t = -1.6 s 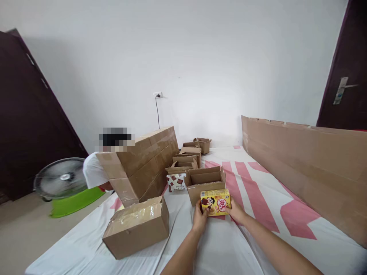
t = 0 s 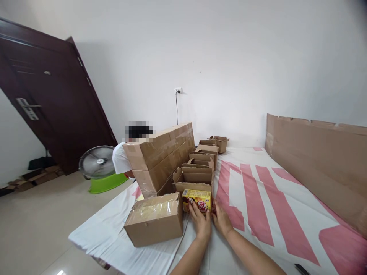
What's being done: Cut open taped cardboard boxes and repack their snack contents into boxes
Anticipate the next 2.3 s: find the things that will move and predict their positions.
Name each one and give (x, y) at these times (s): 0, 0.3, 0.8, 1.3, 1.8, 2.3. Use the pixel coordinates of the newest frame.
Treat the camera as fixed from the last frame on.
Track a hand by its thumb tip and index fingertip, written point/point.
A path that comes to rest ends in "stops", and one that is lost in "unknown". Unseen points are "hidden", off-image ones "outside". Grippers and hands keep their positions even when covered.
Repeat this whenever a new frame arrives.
yellow snack box: (197, 201) (198, 199) (192, 195) stops
taped cardboard box with purple contents: (155, 219) (155, 219) (155, 219) (159, 218) (224, 245) (273, 272)
green utility knife: (302, 270) (302, 270) (302, 270) (302, 270) (302, 270) outside
left hand: (205, 210)/(193, 201) (206, 207)/(193, 199) (200, 204)/(188, 196) (136, 217)/(130, 213) (187, 243)/(191, 232) (228, 256)/(226, 248)
right hand: (214, 213)/(212, 199) (213, 212)/(211, 201) (214, 213)/(211, 205) (212, 217)/(209, 214) (256, 259)/(246, 235) outside

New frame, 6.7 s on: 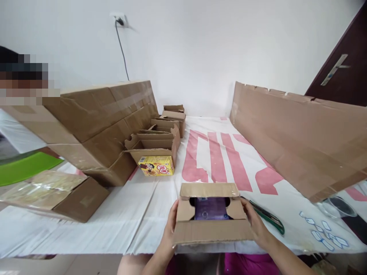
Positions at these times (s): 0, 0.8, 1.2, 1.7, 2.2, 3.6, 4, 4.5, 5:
taped cardboard box with purple contents: (212, 215) (211, 204) (208, 207) (210, 208) (209, 209) (212, 208) stops
green utility knife: (266, 215) (266, 215) (266, 215) (266, 215) (266, 215) (266, 215) (266, 215) (253, 207) (235, 204)
left hand: (187, 224)/(181, 204) (187, 200)/(184, 192) (185, 202)/(184, 193) (185, 199)/(185, 191) (185, 197)/(187, 194) stops
right hand: (239, 224)/(235, 199) (236, 200)/(234, 192) (212, 197)/(205, 193) (197, 194)/(194, 198) (198, 197)/(197, 204) (200, 207)/(202, 213) (224, 181)/(225, 182) (264, 215)/(256, 207) (245, 207)/(233, 197)

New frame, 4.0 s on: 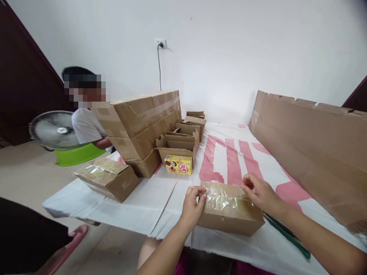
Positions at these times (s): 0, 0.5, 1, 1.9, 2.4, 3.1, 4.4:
green utility knife: (288, 236) (272, 220) (254, 208) (243, 211) (240, 211) (241, 214) (231, 211)
right hand: (243, 184)/(244, 186) (284, 231)/(275, 222) (264, 214)/(251, 202) (254, 217)/(241, 209) (249, 219)/(239, 212) (251, 222)/(239, 213) (240, 219)/(231, 210)

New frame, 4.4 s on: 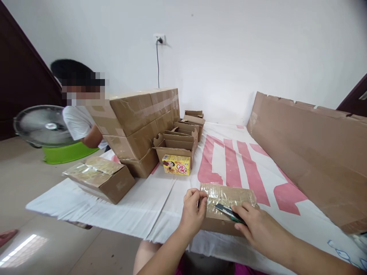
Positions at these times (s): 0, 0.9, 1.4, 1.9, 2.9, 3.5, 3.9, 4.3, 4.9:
green utility knife: (232, 214) (251, 212) (247, 209) (237, 208) (233, 207) (250, 195) (269, 215) hidden hidden
right hand: (241, 223)/(231, 213) (243, 216)/(230, 207) (235, 211)/(227, 201) (237, 210)/(228, 203) (233, 209)/(223, 203) (251, 196)/(242, 188) (266, 214)/(265, 208) (222, 210)/(218, 206) (218, 189)/(217, 193)

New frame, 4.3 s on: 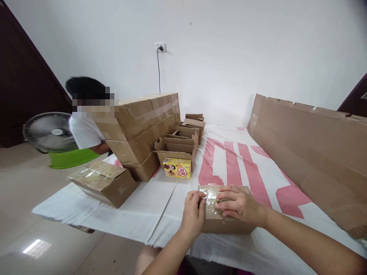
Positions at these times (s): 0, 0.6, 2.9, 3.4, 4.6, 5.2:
taped cardboard box with purple contents: (227, 209) (226, 207) (229, 209) (230, 209) (234, 217) (244, 220)
left hand: (202, 199)/(206, 198) (204, 199)/(207, 195) (206, 200)/(206, 186) (202, 199)/(205, 191) (204, 199)/(212, 199) (207, 202)/(218, 202)
right hand: (223, 213)/(218, 209) (218, 192)/(217, 196) unknown

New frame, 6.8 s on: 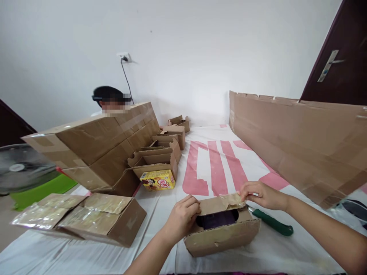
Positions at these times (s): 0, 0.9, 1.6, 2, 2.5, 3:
strip of clear tape: (235, 199) (257, 202) (280, 194) (291, 190) (294, 221) (297, 259)
left hand: (197, 208)/(199, 216) (201, 210)/(204, 218) (207, 214)/(209, 216) (199, 212)/(201, 216) (198, 211)/(201, 216) (200, 212)/(204, 218)
right hand: (243, 196)/(242, 204) (237, 190)/(241, 190) (231, 195)/(233, 198) (275, 176)/(281, 182) (285, 250)/(282, 254) (277, 222)/(272, 222)

